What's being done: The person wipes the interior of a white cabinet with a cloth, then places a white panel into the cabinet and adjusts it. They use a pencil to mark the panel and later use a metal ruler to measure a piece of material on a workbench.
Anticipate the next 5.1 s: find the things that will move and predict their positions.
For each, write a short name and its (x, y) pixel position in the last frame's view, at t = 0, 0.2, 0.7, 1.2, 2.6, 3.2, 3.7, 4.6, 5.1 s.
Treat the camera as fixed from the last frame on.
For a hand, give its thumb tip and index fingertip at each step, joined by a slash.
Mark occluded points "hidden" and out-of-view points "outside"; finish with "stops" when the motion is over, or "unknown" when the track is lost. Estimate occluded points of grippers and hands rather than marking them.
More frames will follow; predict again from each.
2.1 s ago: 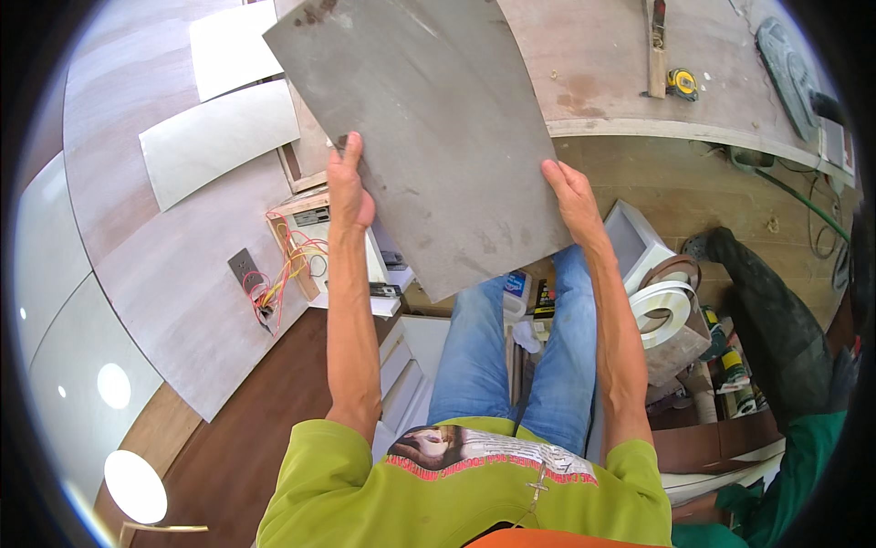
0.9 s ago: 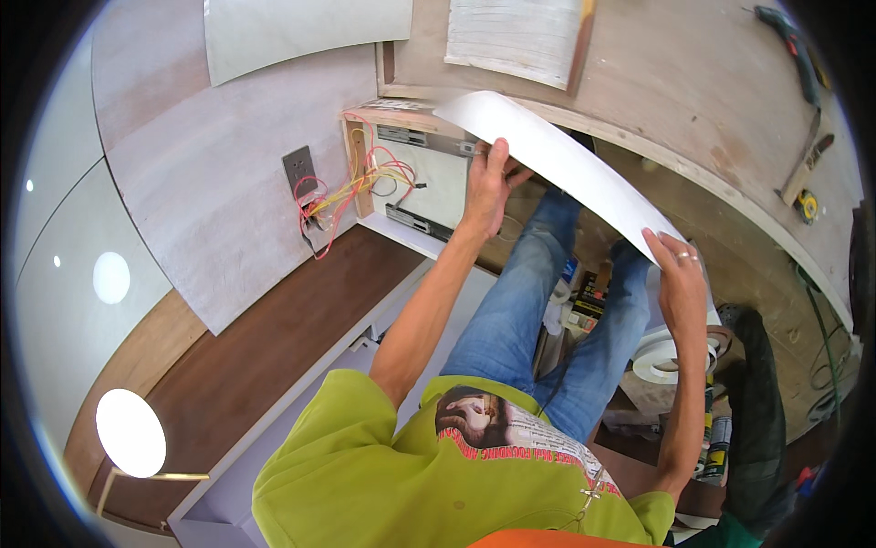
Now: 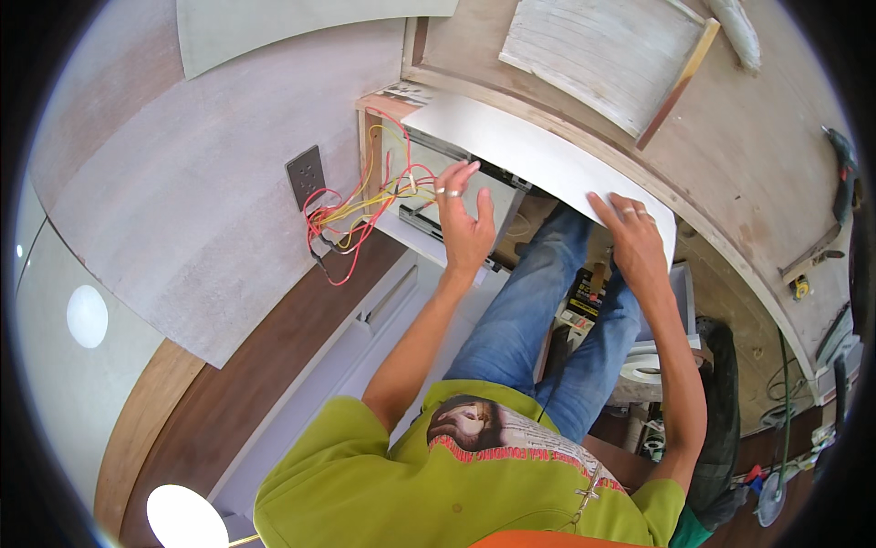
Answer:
laminate sheet, grey with one white face: (547, 162) (525, 144) (488, 134) stops
left hand: (485, 190)/(473, 164) (489, 154)/(490, 133) (478, 106)/(470, 97) (480, 99)/(476, 96) (447, 107)/(443, 100) stops
right hand: (621, 231)/(595, 196) (585, 198)/(561, 168) (553, 187)/(523, 158) (557, 188)/(525, 156) (553, 183)/(521, 154) (550, 182)/(520, 154) (544, 178)/(519, 152) (539, 191)/(523, 157) (503, 170)/(508, 148)

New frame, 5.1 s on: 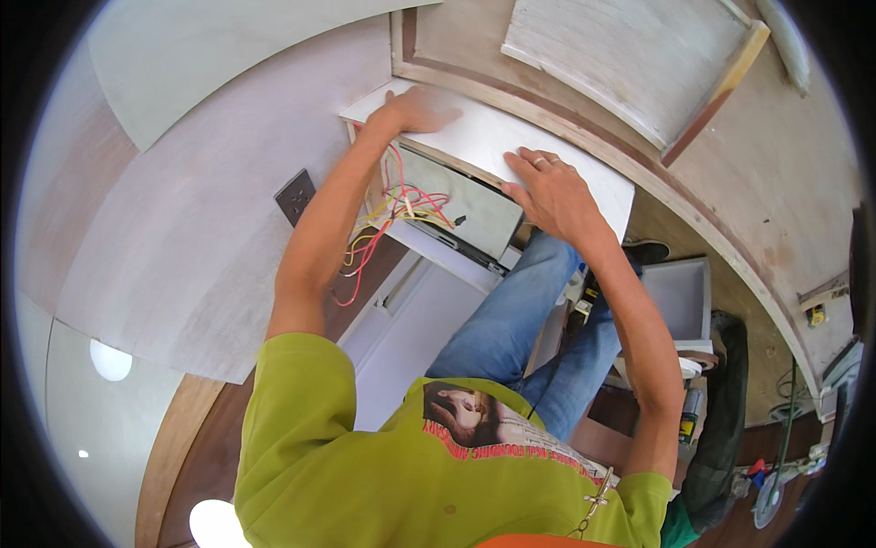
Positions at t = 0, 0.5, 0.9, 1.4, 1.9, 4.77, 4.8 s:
laminate sheet, grey with one white face: (490, 140) (493, 137) (498, 139) (491, 140) (430, 90) (479, 96) (486, 98)
left hand: (459, 117)/(440, 96) (469, 118)/(442, 93) (472, 116)/(445, 89) (445, 105)/(418, 83) (435, 88)/(408, 80) (472, 91)/(447, 73) (479, 94)/(451, 73)
right hand: (508, 187)/(515, 159) (508, 183)/(512, 156) (520, 181)/(521, 153) (628, 203)/(626, 192) (558, 117)/(559, 104) (584, 218)/(582, 213) (578, 213)/(576, 208)

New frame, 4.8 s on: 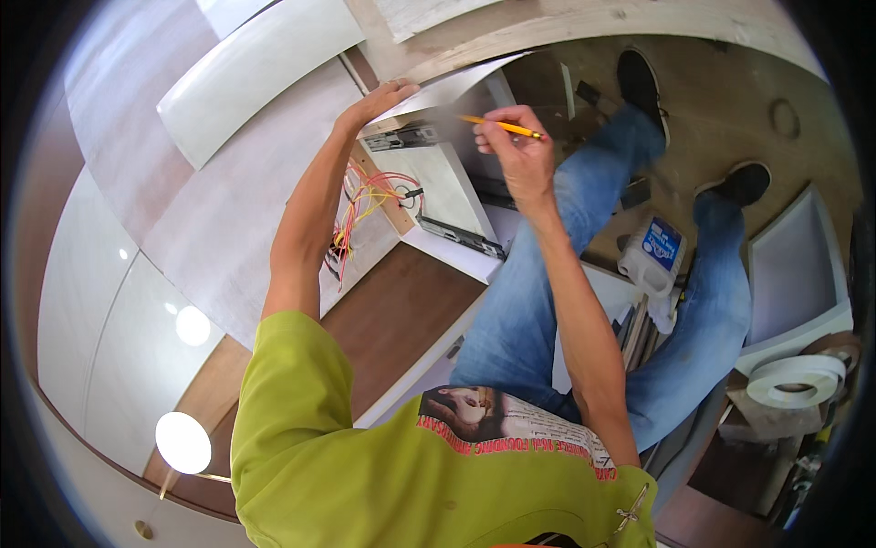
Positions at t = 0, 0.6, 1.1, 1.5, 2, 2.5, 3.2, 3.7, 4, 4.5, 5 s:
laminate sheet, grey with one white face: (445, 89) (443, 74) (419, 79) (419, 75) (420, 74) (432, 63) (431, 69) (441, 73) (434, 87) (460, 98) (550, 38)
yellow pencil: (504, 126) (443, 129) (443, 127) (441, 130) (441, 130) hidden hidden (532, 79) (469, 85) (534, 99) hidden
left hand: (419, 85)/(413, 84) (421, 82)/(409, 100) (407, 86)/(398, 87) (405, 84)/(397, 86) (404, 84)/(396, 87) (387, 92)/(378, 97) (403, 84)/(393, 91) (412, 83)/(404, 90) (414, 84)/(409, 91) (370, 90)/(394, 91) (390, 89)/(394, 73)
right hand: (488, 120)/(486, 116) (438, 128)/(436, 124) (439, 127)/(433, 122) (438, 128)/(433, 124) (445, 124)/(439, 121) (518, 82)/(512, 81) (514, 77)/(508, 76) (533, 81)/(535, 53) (473, 86)/(468, 72) (533, 85)/(512, 71) unknown

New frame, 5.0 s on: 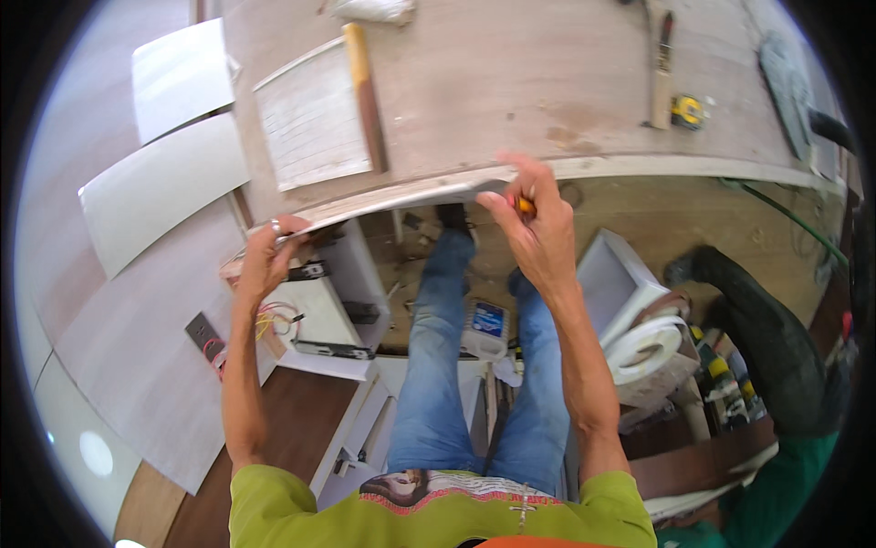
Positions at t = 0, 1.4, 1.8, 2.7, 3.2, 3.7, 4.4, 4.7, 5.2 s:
laminate sheet, grey with one white face: (397, 203) (484, 107) (492, 106) (475, 92) stops
left hand: (298, 241)/(302, 230) (433, 57)/(425, 47) (443, 34)/(437, 20) (521, 189)/(552, 170) (559, 261)/(530, 242) (539, 299)/(521, 284) (501, 344)/(493, 333) (514, 348)/(510, 339) (532, 345)/(537, 334)

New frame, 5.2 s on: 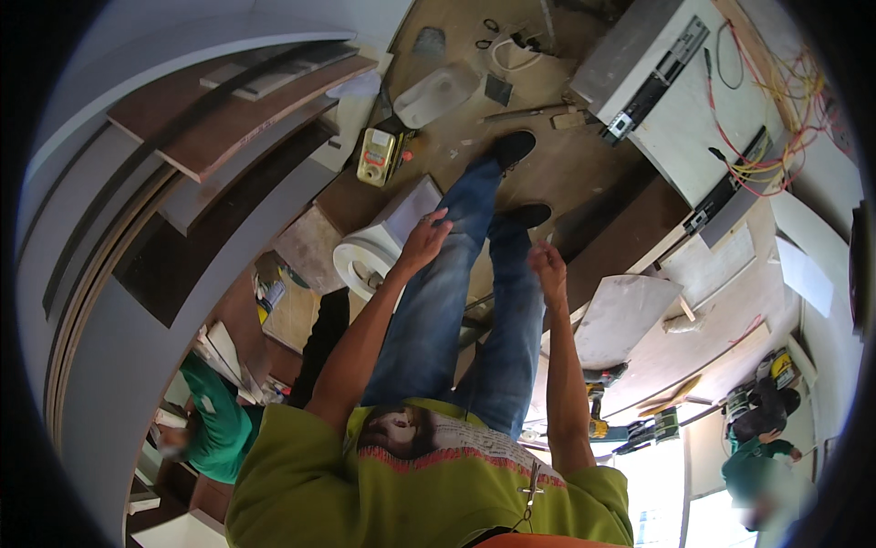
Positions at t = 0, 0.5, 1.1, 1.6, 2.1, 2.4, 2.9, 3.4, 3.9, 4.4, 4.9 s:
grey utility knife: hidden hidden hidden (388, 93) (396, 46) (422, 73) (530, 249) (538, 237) (556, 309) (534, 328) (550, 346)
left hand: (447, 225)/(442, 211) (425, 196)/(424, 189) (390, 108)/(388, 111) (391, 102)/(378, 99) (406, 60)/(395, 54) (430, 88)/(423, 83) (554, 269)/(550, 268) (557, 279)/(567, 266) (495, 269)/(507, 251) (557, 289)/(567, 277) (588, 247)/(597, 228)
right hand: (537, 250)/(538, 240) (526, 240)/(526, 233) (505, 212)/(506, 208) (497, 197)/(495, 192) (497, 208)/(495, 200) (505, 221)/(504, 215) (557, 270)/(559, 253) (556, 277)/(561, 262) (541, 314)/(533, 317) (525, 328)/(522, 321) (542, 344)/(542, 349)

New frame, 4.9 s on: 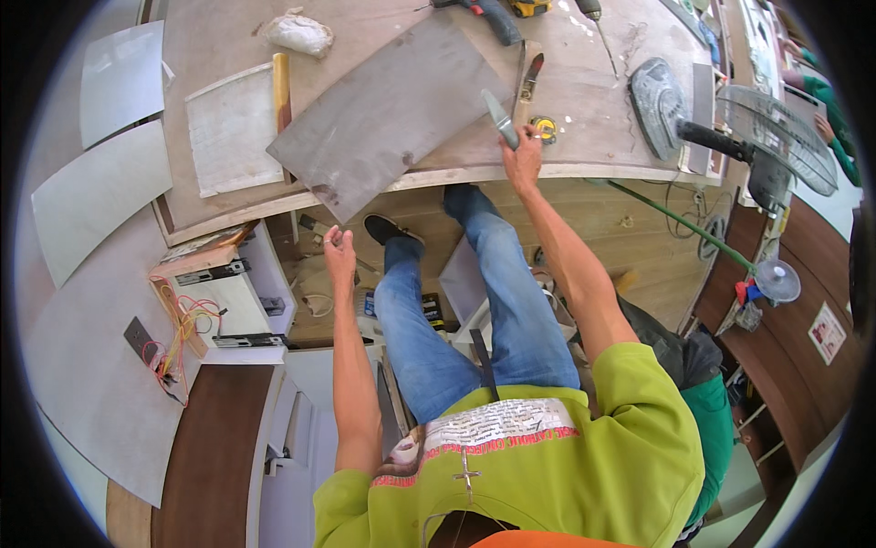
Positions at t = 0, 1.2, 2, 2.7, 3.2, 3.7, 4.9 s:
laminate sheet, grey with one white face: (390, 116) (387, 115) (393, 122) (386, 120) (381, 108) (394, 84) (394, 92)
grey utility knife: (501, 121) (531, 85) (482, 24) (500, 58) (527, 84) (549, 87) (445, 157)
dark blue cordless drill: (493, 14) (493, 14) outside (495, 26) (528, 54) (539, 59) (505, 110)
left hand: (349, 231)/(337, 225) (355, 220)/(348, 219) (365, 231)/(358, 231) (355, 237)/(347, 234) (345, 224)/(336, 223) (355, 179)/(345, 178) (391, 276)/(385, 271)
right hand: (502, 138)/(512, 127) (543, 100)/(538, 78) (508, 41)/(491, 9) (523, 73)/(515, 44) (538, 107)/(543, 79) (560, 108)/(560, 81) (452, 182)/(454, 161)

